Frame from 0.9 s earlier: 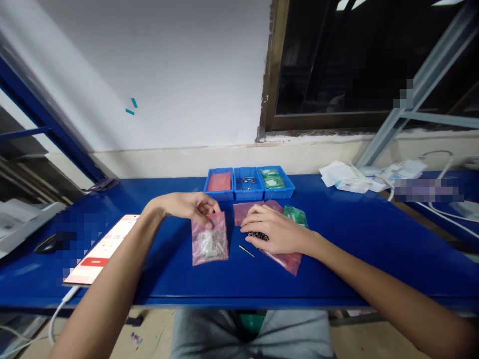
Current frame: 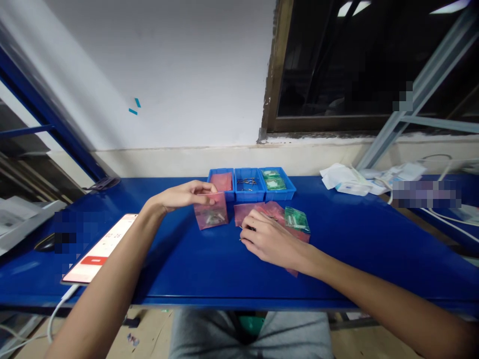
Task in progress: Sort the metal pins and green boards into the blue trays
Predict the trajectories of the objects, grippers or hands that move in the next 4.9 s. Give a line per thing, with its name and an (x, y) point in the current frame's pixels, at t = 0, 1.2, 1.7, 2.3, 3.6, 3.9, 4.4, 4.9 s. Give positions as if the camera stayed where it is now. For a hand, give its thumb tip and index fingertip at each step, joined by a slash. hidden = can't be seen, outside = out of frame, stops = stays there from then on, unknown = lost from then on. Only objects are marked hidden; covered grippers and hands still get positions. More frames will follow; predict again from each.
small pink plastic bag with parts: (211, 210) (257, 194) (259, 191) (254, 199) (248, 195) (257, 198) (263, 190) (248, 205)
left hand: (214, 204)/(215, 203) (229, 174)/(240, 176) (252, 209)/(261, 194) (246, 194)/(241, 178) (243, 190)/(243, 187) (241, 194)/(249, 189) (256, 213)/(255, 210) (251, 214)/(256, 208)
right hand: (243, 240)/(245, 244) (260, 203)/(256, 202) (259, 200)/(258, 186) (259, 201)/(260, 205) (258, 206)/(254, 190) (258, 202)/(256, 195) (265, 192)/(264, 201) (255, 217)/(246, 208)

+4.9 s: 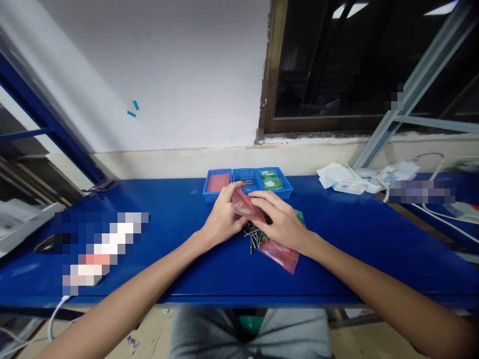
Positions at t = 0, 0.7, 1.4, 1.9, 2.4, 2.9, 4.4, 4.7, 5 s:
small pink plastic bag with parts: (245, 204) (245, 189) (237, 161) (239, 166) (217, 180) stops
left hand: (249, 213)/(254, 208) (253, 211)/(254, 188) (225, 183)/(225, 175) (218, 185)/(223, 181) (209, 179)/(213, 174) (212, 185)/(215, 179) (241, 214)/(247, 210) (246, 226)/(246, 223) (245, 230)/(245, 231)
right hand: (252, 216)/(244, 207) (259, 210)/(241, 194) (241, 161)/(240, 153) (243, 165)/(241, 154) (223, 177)/(214, 166) (226, 187)/(224, 187) (255, 222)/(253, 222) (259, 216)/(255, 219) (258, 215)/(255, 222)

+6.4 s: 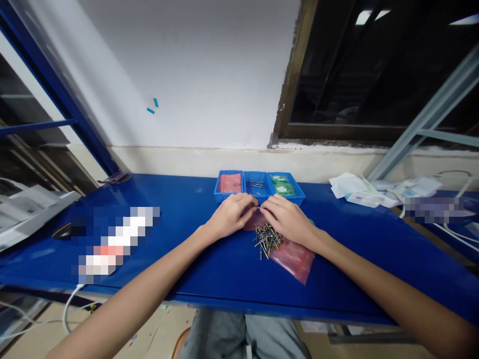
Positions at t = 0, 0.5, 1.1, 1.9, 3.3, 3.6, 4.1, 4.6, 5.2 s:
metal pin: (258, 206) (258, 205) (259, 207) (259, 209) (260, 207) (259, 208) (261, 206) (262, 205) (263, 193)
left hand: (254, 209)/(256, 209) (255, 208)/(258, 203) (255, 208)/(259, 203) (256, 210)/(259, 208) (255, 208)/(259, 208) (258, 209)/(259, 207) (256, 207)/(262, 202) (256, 210)/(262, 206) (252, 202)/(254, 192)
right hand: (263, 210)/(262, 215) (265, 208)/(262, 215) (265, 208)/(261, 214) (262, 212)/(262, 221) (263, 205)/(263, 214) (261, 210)/(259, 214) (262, 210)/(265, 217) (265, 207)/(262, 206) (266, 193)/(261, 197)

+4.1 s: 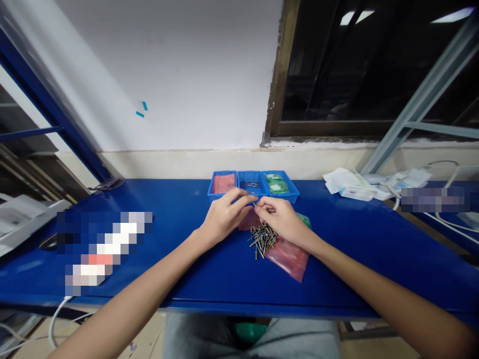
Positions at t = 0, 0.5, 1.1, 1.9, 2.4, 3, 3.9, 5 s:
metal pin: (254, 204) (256, 204) (257, 192) hidden hidden hidden hidden hidden
left hand: (250, 206)/(256, 201) (249, 209)/(255, 205) (246, 201)/(247, 191) (246, 210)/(250, 210) (245, 210)/(250, 211) (246, 211)/(250, 211) (256, 220)/(256, 215) (250, 212)/(255, 209)
right hand: (256, 209)/(259, 216) (258, 205)/(255, 204) (260, 191)/(255, 196) (265, 212)/(261, 216) (266, 218)/(264, 220) (266, 218)/(265, 223) (261, 200)/(261, 207) (257, 212)/(259, 219)

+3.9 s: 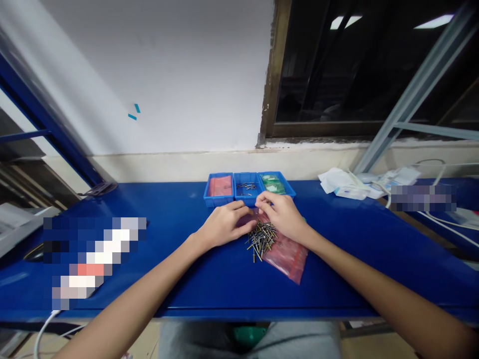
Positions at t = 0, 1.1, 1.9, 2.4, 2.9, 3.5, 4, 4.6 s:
left hand: (253, 222)/(253, 217) (247, 214)/(251, 211) (250, 212)/(253, 210) (246, 211)/(250, 209) (249, 212)/(251, 209) (246, 206)/(252, 200) (245, 207)/(249, 205) (247, 209)/(251, 207)
right hand: (258, 202)/(258, 209) (254, 214)/(256, 221) (252, 212)/(249, 214) (251, 212)/(252, 218) (250, 214)/(249, 216) (248, 214)/(250, 218) (252, 205)/(252, 213) (252, 210)/(253, 213)

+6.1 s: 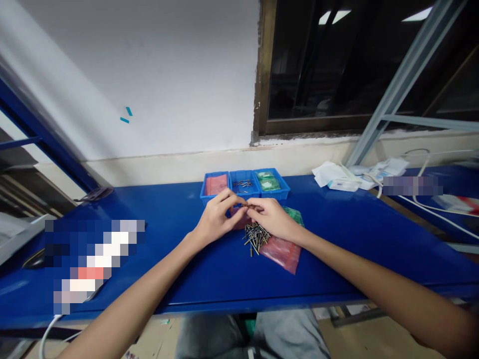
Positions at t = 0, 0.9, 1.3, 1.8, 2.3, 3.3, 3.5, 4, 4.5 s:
metal pin: (246, 204) (247, 200) (246, 183) hidden hidden hidden hidden hidden hidden
left hand: (245, 208)/(247, 205) (240, 202)/(241, 193) (234, 199)/(238, 195) (235, 201)/(239, 198) (236, 204)/(242, 203) (233, 205)/(239, 204) (234, 206)/(240, 205) stops
right hand: (246, 210)/(244, 215) (249, 205)/(248, 209) (249, 183)/(250, 186) (261, 198)/(260, 201) (263, 208)/(261, 212) (268, 210)/(267, 217) stops

